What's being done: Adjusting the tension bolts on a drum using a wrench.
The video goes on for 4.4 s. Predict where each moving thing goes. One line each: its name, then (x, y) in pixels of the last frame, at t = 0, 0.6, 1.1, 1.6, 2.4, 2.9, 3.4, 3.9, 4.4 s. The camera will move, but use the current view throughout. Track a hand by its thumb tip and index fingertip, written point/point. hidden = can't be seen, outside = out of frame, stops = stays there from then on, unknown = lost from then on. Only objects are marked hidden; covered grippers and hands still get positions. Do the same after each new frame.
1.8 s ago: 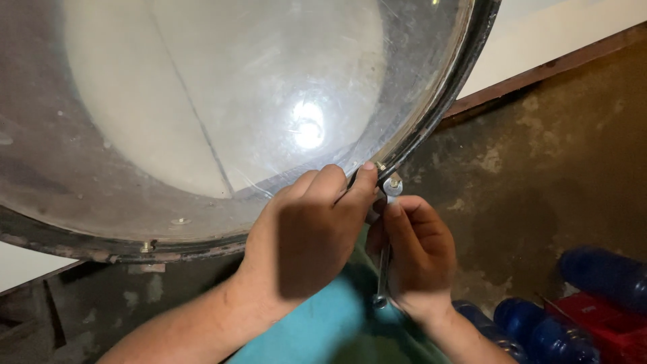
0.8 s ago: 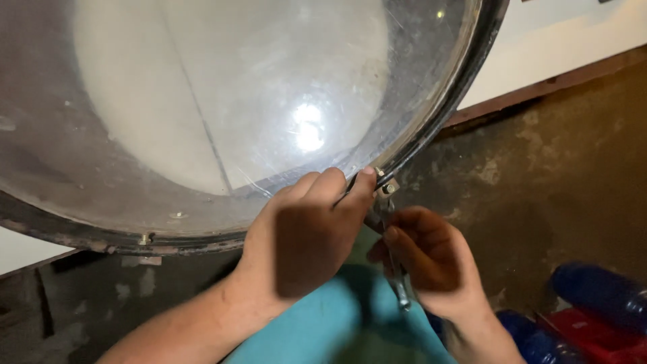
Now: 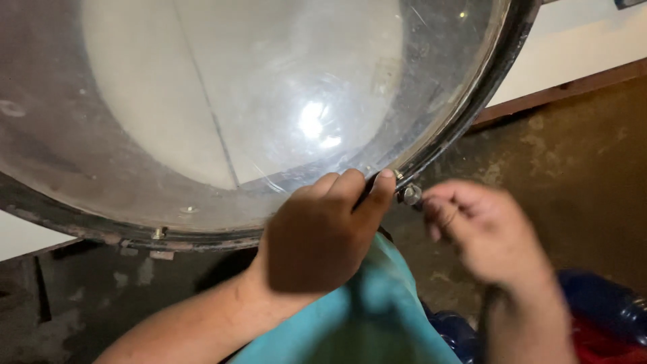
silver combination wrench: (425, 209) (419, 265) (391, 246) (410, 264) (397, 253) (392, 249) (433, 194) (403, 253) (393, 251)
right hand: (428, 203)/(421, 213) (420, 228)/(416, 225) (413, 208)/(406, 211) (410, 222)/(405, 236) (410, 216)/(397, 218) (412, 209)/(406, 210) (440, 194)/(451, 203) (407, 228)/(403, 225) (399, 224)/(397, 228)

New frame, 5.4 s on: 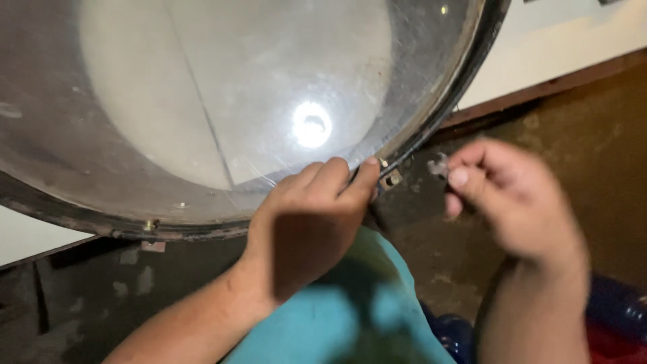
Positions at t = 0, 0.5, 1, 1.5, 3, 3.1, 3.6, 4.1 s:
silver combination wrench: (445, 170) (387, 239) (379, 233) (403, 234) (409, 230) (411, 187) (413, 244) (384, 240)
right hand: (447, 182)/(446, 182) (396, 208)/(390, 217) (391, 202)/(386, 211) (401, 200)/(401, 207) (408, 198)/(405, 206) (419, 188)/(416, 193) (413, 222)/(408, 217) (392, 209)/(390, 220)

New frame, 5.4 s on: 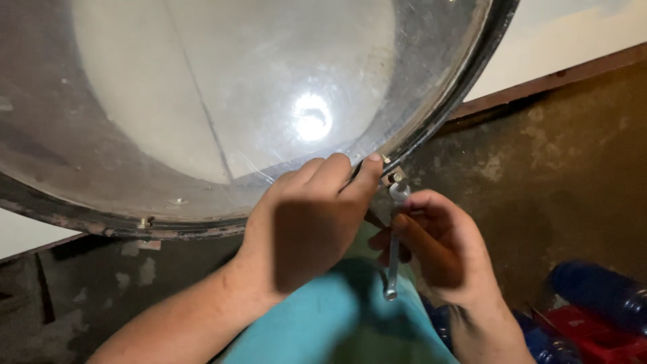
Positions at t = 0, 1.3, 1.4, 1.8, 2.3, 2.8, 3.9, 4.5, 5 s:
large black drum with clear head: (227, 81) (224, 85) (227, 86) (228, 89) (224, 84) (229, 86) (201, 17) (150, 33) (109, 51)
silver combination wrench: (395, 243) (433, 227) (410, 247) (388, 237) (382, 236) (418, 176) hidden hidden hidden
left hand: (353, 191)/(373, 161) (358, 184)/(370, 164) (355, 185)/(370, 164) (361, 193)/(372, 162) (363, 192)/(373, 162) (353, 187)/(373, 163) (362, 193)/(366, 173) (320, 212)/(335, 175) (302, 198)/(304, 208)
right hand: (396, 220)/(398, 215) (437, 210)/(419, 206) (404, 218)/(392, 225) (391, 209)/(380, 213) (393, 206)/(379, 208) (429, 181)/(424, 181) (454, 114)/(454, 115) (395, 179)/(400, 172) (399, 174)/(410, 177)

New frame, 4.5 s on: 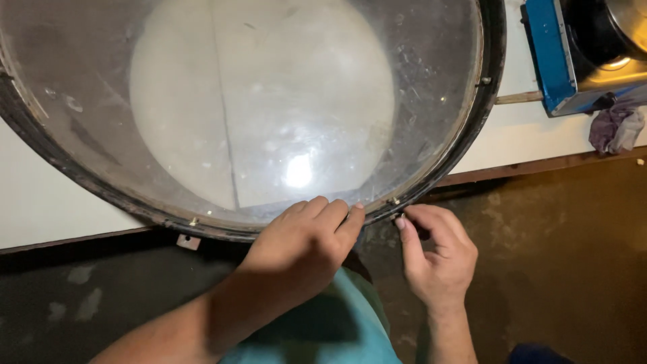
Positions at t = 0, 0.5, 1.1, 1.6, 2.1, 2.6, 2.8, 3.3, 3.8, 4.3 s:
large black drum with clear head: (248, 81) (230, 88) (228, 93) (230, 98) (239, 97) stops
left hand: (341, 235)/(358, 206) (344, 213)/(340, 224) (312, 222)/(318, 224) (317, 232)/(320, 226) (316, 238)/(327, 218) (319, 239)/(327, 218) (317, 239)/(327, 218) (318, 238)/(325, 218) (320, 240)/(324, 224) (316, 243)/(326, 219)

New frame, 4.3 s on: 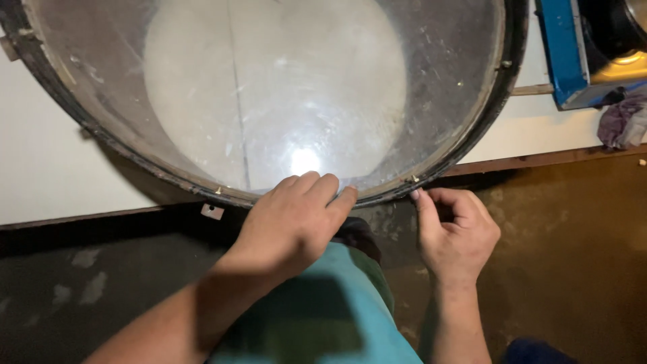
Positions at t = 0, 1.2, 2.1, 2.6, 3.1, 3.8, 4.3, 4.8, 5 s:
large black drum with clear head: (265, 66) (283, 48) (288, 63) (275, 59) (273, 63) (276, 73) (276, 73) (276, 78) (280, 79)
left hand: (338, 217)/(347, 195) (295, 205)/(296, 204) (310, 209)/(304, 195) (312, 214)/(303, 194) (309, 219)/(304, 195) (305, 210)/(304, 193) stops

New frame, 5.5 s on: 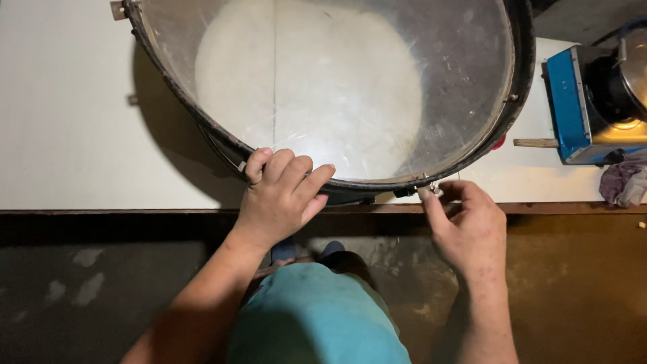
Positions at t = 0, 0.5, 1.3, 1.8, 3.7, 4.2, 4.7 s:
large black drum with clear head: (326, 63) (326, 59) (331, 33) (338, 28) (366, 34) (392, 15) (271, 63)
metal tension bolt: (437, 190) (431, 188) (416, 231) hidden hidden hidden hidden
right hand: (428, 196)/(439, 196) (431, 192)/(436, 191) (422, 226)/(418, 234) (489, 161)/(483, 164) (499, 68)/(486, 80) (458, 124)/(455, 132) (438, 147)/(436, 156)

